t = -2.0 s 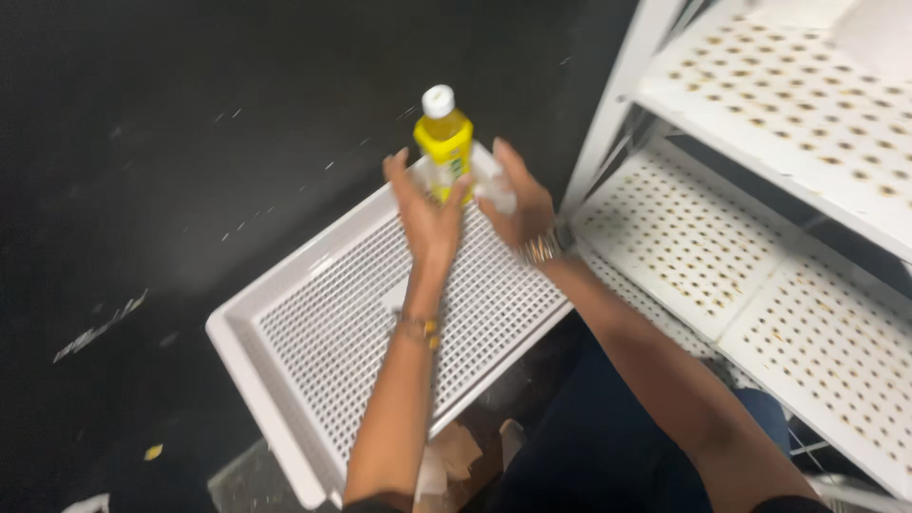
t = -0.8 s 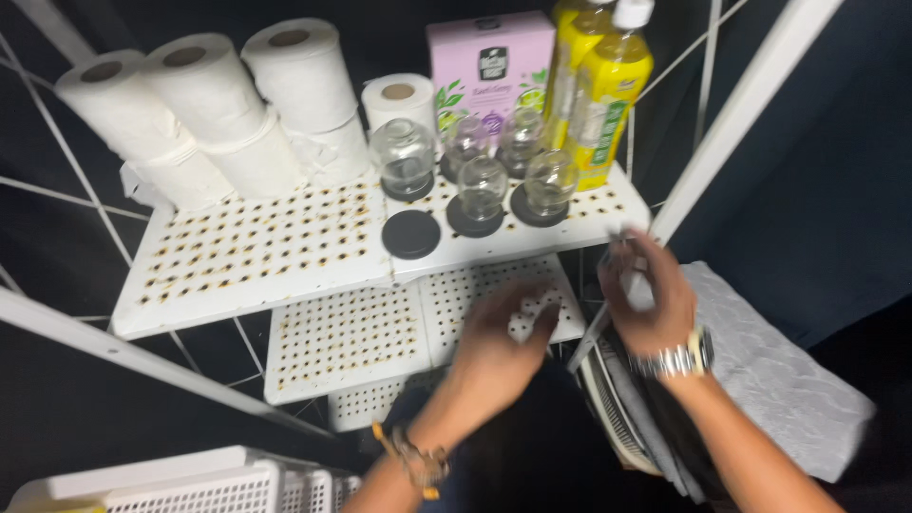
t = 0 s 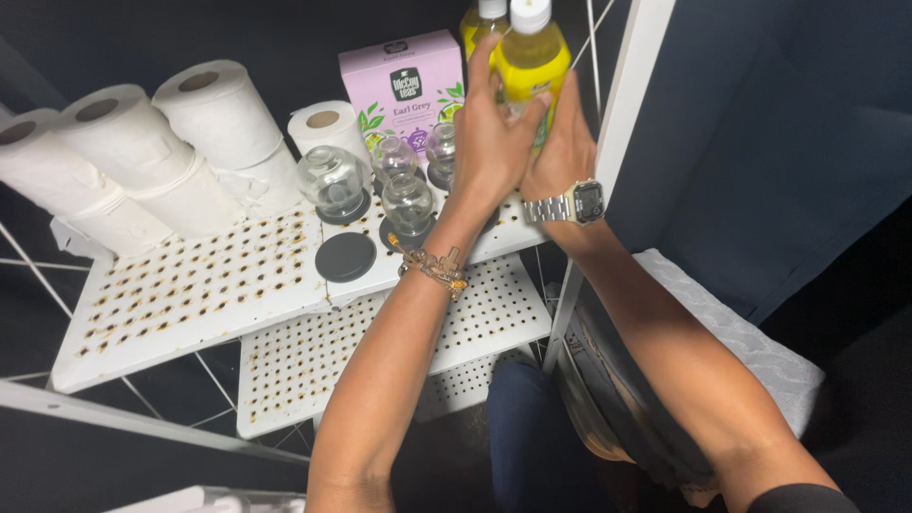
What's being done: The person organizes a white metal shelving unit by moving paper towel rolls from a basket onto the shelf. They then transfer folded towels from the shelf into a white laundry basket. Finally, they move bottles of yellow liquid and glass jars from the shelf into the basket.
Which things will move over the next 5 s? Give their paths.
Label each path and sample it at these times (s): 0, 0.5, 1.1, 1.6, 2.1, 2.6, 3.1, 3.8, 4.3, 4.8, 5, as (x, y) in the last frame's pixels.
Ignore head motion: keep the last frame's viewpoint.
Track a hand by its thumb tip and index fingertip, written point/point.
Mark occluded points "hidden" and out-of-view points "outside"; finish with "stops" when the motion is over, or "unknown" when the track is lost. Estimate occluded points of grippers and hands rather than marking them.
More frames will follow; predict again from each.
yellow drink bottle with white cap: (530, 74) (368, 215) outside outside outside stops
yellow drink bottle with white cap: (482, 29) (482, 29) (482, 29) (482, 29) (482, 29) (482, 29) (493, 82) (514, 39) (343, 175) outside outside
left hand: (545, 104)/(502, 42) (401, 269)/(276, 228) outside outside outside (486, 424)/(467, 449) (472, 64)/(457, 77) (527, 60)/(480, 52) (329, 316)/(202, 261) outside outside
right hand: (524, 119)/(568, 73) (387, 263)/(437, 190) outside outside outside (487, 415)/(465, 403) (483, 98)/(545, 57) (515, 65)/(552, 24) (332, 247)/(386, 194) outside/(138, 505) outside

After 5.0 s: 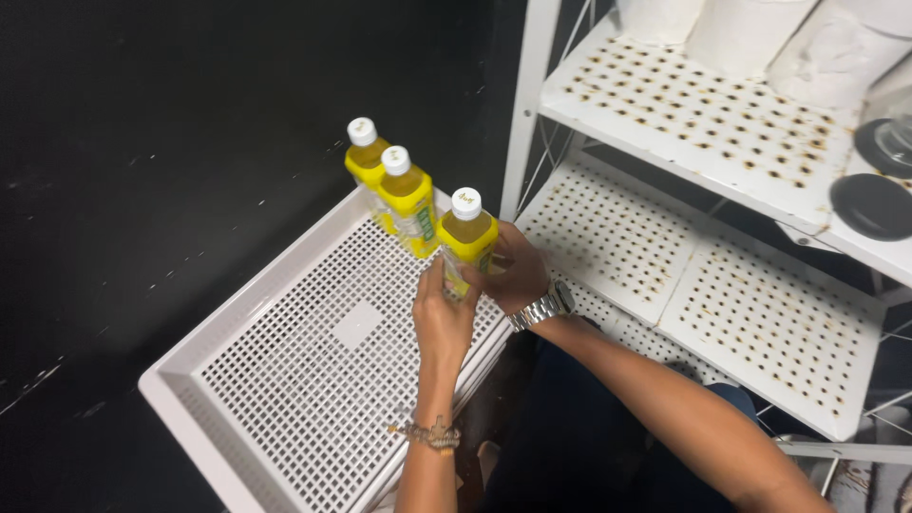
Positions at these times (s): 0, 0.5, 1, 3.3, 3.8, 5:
yellow drink bottle with white cap: outside outside outside (637, 243) (513, 261) (523, 260)
left hand: (472, 282)/(442, 262) (467, 261)/(438, 243) (762, 214)/(756, 216) (645, 317)/(610, 270) (521, 322)/(479, 281) (665, 487)/(659, 485)
right hand: (456, 275)/(483, 232) (446, 266)/(473, 206) outside (588, 275)/(644, 275) (489, 291)/(531, 263) (632, 492)/(639, 510)

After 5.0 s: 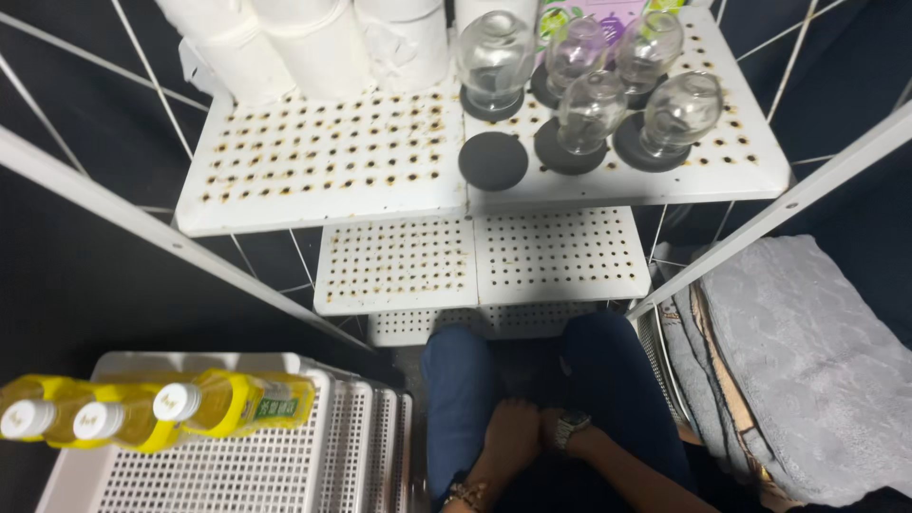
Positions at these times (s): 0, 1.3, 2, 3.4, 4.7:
round dark grey coaster: (493, 161) (493, 161) (457, 245) (127, 445) hidden
left hand: (541, 435)/(538, 435) (518, 272)/(496, 242) (472, 289)/(423, 270) (159, 455)/(111, 464) (700, 189)/(634, 123)
right hand: (536, 446)/(547, 458) (529, 292)/(539, 257) (478, 305)/(505, 255) (141, 504)/(163, 441) (678, 161)/(757, 108)

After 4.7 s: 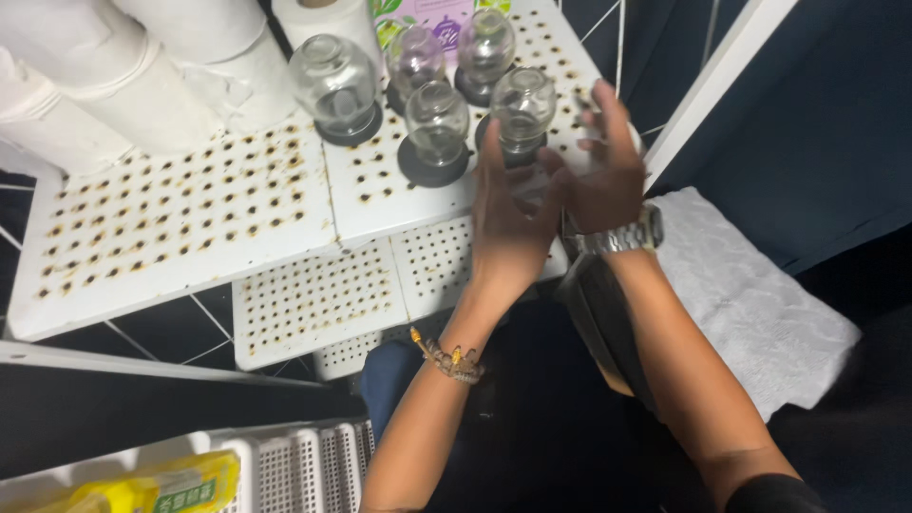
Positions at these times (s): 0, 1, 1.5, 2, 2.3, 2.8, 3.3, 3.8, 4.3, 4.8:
small round clear glass jar: (522, 111) outside outside outside outside stops
round dark grey coaster: (509, 141) (509, 141) (509, 141) (509, 141) (509, 141) (509, 141) (509, 141) (509, 141) (522, 141) (429, 433)
left hand: (561, 185)/(492, 131) outside outside outside outside (445, 501)/(391, 464) (475, 446)/(420, 404) (580, 207)/(501, 176) (551, 198)/(492, 172) (428, 475)/(398, 451)
right hand: (544, 158)/(600, 95) outside/(291, 495) outside outside outside (533, 393)/(530, 363) (601, 398)/(604, 370) (528, 181)/(567, 109) (503, 177)/(542, 130) (446, 474)/(443, 398)

